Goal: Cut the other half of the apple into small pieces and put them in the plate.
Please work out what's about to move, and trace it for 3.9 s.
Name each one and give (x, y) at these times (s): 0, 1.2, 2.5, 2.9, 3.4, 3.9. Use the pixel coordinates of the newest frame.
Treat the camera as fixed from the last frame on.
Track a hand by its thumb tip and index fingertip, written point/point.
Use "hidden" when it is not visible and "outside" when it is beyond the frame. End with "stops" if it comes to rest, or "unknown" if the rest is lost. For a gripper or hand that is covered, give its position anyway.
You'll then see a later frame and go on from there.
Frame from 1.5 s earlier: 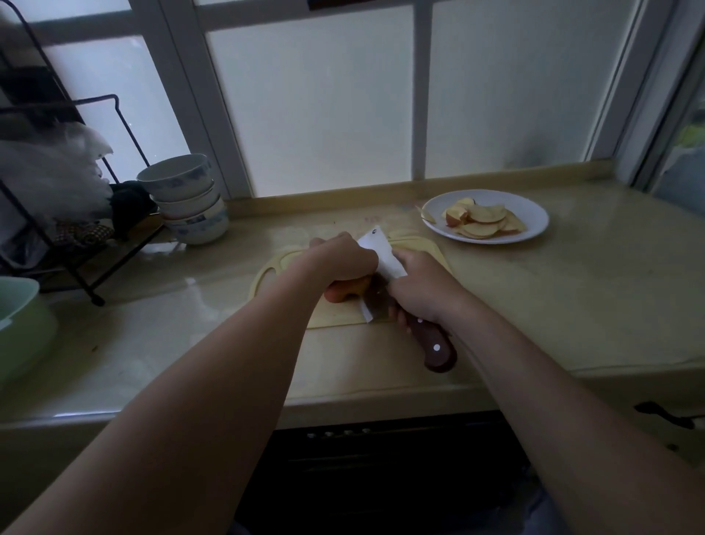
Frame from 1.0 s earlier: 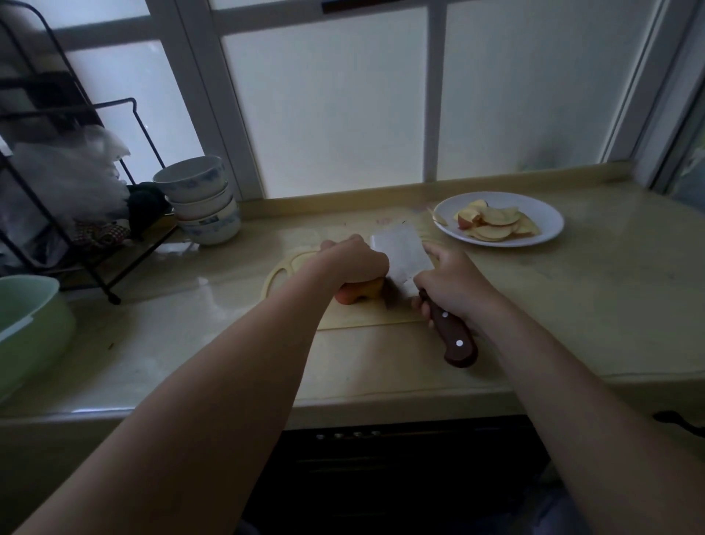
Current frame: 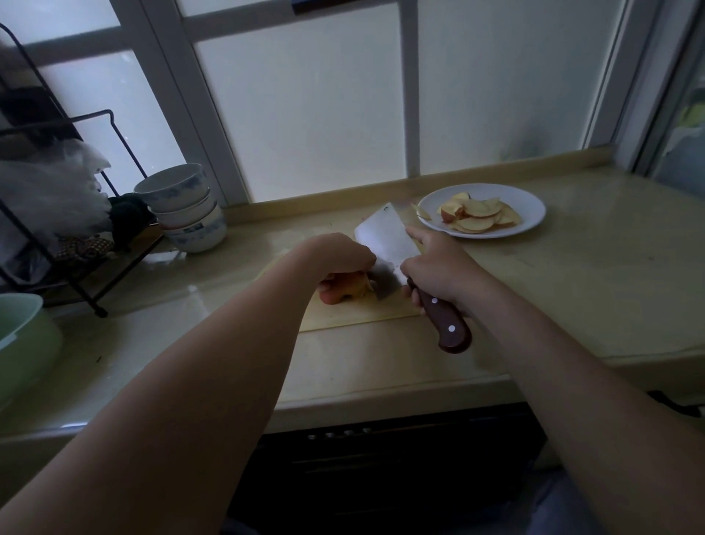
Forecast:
cleaver with brown wooden handle: (395, 260) (395, 262) (378, 273) (390, 253) stops
left hand: (378, 274)/(355, 275) (362, 272)/(353, 272) (366, 263)/(353, 271) (375, 268)/(361, 281) (355, 279)/(354, 291) (364, 277)/(352, 282)
right hand: (413, 266)/(404, 220) (416, 261)/(401, 218) (386, 277)/(374, 249) (409, 253)/(397, 208) (409, 255)/(394, 211) (409, 258)/(393, 213)

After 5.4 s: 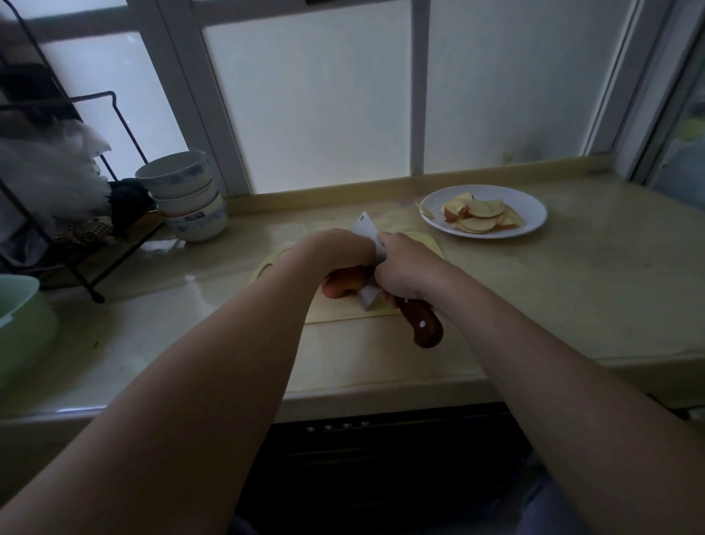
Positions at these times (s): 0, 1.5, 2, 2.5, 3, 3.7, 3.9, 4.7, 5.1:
cleaver with brown wooden handle: (376, 267) (391, 253) (394, 259) (387, 261) (373, 266) (389, 250) (387, 250) (375, 278) (375, 269)
left hand: (364, 261)/(360, 266) (372, 273)/(358, 274) (371, 262)/(353, 267) (357, 268)/(354, 269) (361, 264)/(358, 268) (349, 262)/(351, 265) (353, 262)/(352, 266) (361, 262)/(351, 268) (364, 260)/(351, 268)
right hand: (386, 273)/(370, 258) (413, 252)/(400, 207) (413, 258)/(402, 211) (410, 261)/(391, 225) (383, 273)/(370, 254) (409, 249)/(395, 202) (406, 247)/(392, 202) (391, 288)/(376, 266) (393, 275)/(376, 246)

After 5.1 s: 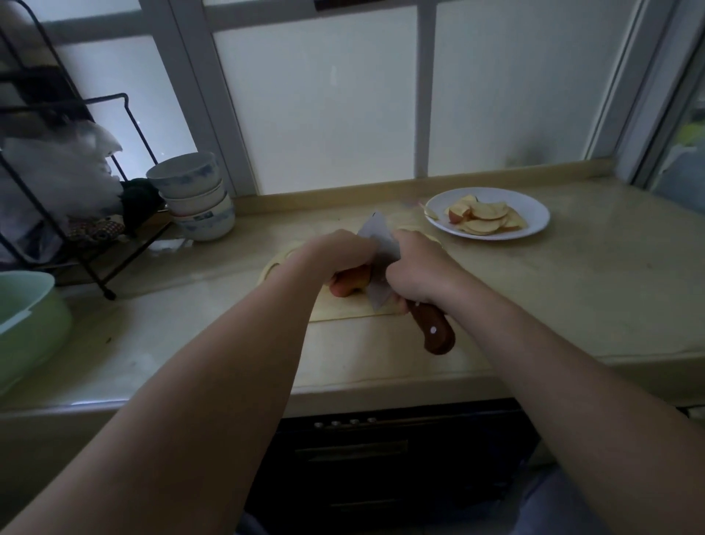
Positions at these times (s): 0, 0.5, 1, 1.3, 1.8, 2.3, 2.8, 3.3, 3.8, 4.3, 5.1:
cleaver with brown wooden handle: (382, 268) (389, 252) (388, 250) (389, 252) (387, 253) (388, 262) (372, 265) (385, 264) (388, 250) (387, 249) (375, 256)
left hand: (371, 260)/(359, 267) (372, 257)/(359, 267) (374, 265)/(362, 268) (374, 258)/(361, 265) (366, 257)/(360, 267) (362, 260)/(359, 268) (363, 262)/(360, 266) (363, 264)/(359, 268) (358, 268)/(354, 267) (360, 270)/(357, 268) (365, 279)/(364, 271)
right hand: (400, 274)/(383, 246) (410, 253)/(394, 219) (410, 249)/(396, 210) (410, 253)/(396, 213) (410, 256)/(394, 215) (411, 264)/(391, 226) (386, 276)/(372, 257) (406, 262)/(387, 234) (408, 248)/(396, 203) (406, 249)/(394, 203) (396, 261)/(383, 230)

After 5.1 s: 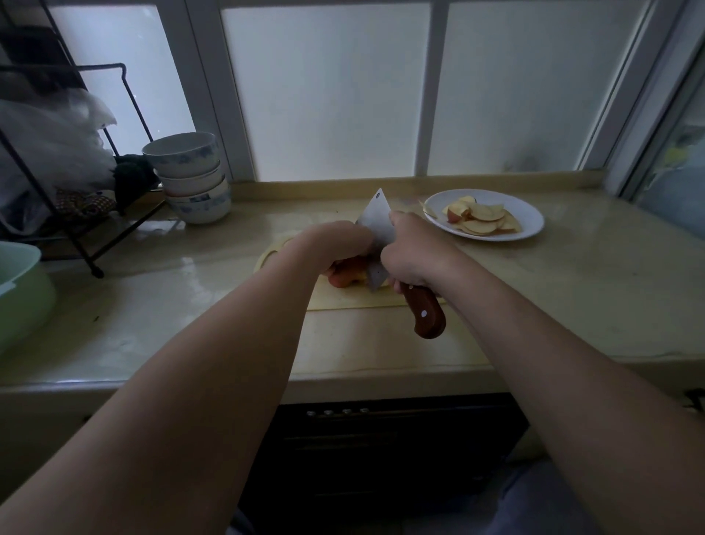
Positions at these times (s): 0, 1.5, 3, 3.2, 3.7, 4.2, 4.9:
cleaver with brown wooden handle: (378, 248) (386, 242) (364, 248) (367, 249) (368, 258) (388, 243) (387, 237)
left hand: (366, 271)/(365, 263) (364, 255)/(357, 260) (361, 254)/(361, 262) (361, 259)/(363, 268) (362, 259)/(358, 265) (349, 259)/(355, 265) (348, 259)/(355, 263)
right hand: (400, 254)/(387, 223) (407, 240)/(398, 195) (379, 258)/(366, 248) (381, 259)/(368, 261) (377, 271)/(370, 253) (407, 242)/(399, 203) (407, 235)/(396, 194)

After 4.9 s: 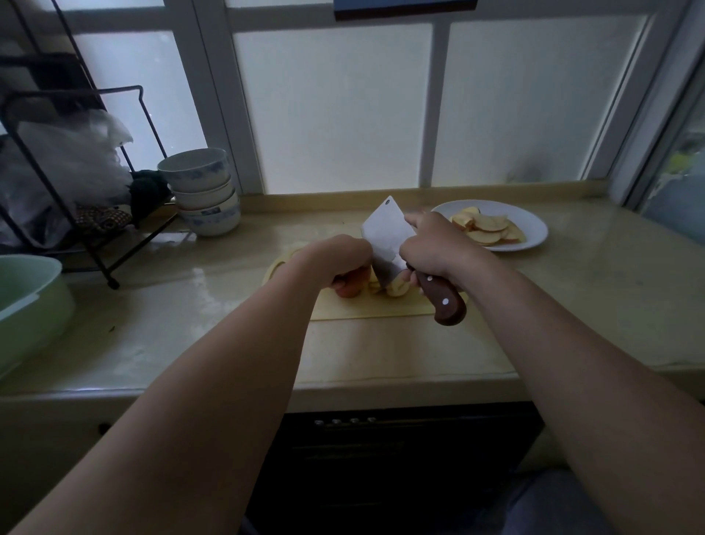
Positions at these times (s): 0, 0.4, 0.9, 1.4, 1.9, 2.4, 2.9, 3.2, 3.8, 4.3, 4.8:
cleaver with brown wooden handle: (392, 248) (390, 251) (389, 259) (371, 270) (382, 260) (386, 249) (383, 254) (377, 253) (366, 258) (365, 267) (383, 261)
right hand: (412, 246)/(401, 207) (412, 248)/(403, 207) (411, 265)/(398, 242) (385, 278)/(376, 262) (403, 269)/(389, 240) (406, 251)/(396, 208) (407, 262)/(394, 238) (401, 263)/(388, 257) (382, 266)/(371, 251) (379, 280)/(372, 255) (401, 265)/(385, 238)

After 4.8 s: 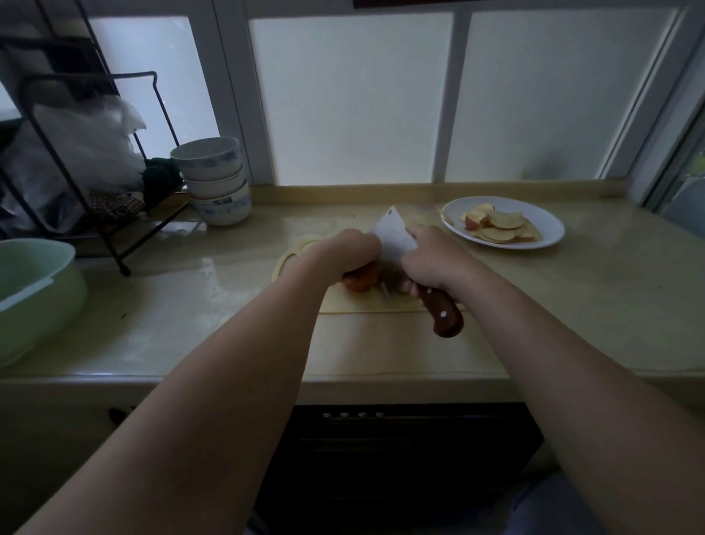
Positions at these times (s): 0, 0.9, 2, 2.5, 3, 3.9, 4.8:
cleaver with brown wooden handle: (395, 256) (399, 245) (391, 249) (374, 258) (379, 263) (394, 243) (389, 246)
right hand: (415, 261)/(399, 232) (421, 243)/(410, 202) (414, 255)/(403, 252) (390, 273)/(382, 238) (397, 272)/(388, 262) (417, 246)/(408, 203) (413, 252)/(405, 232)

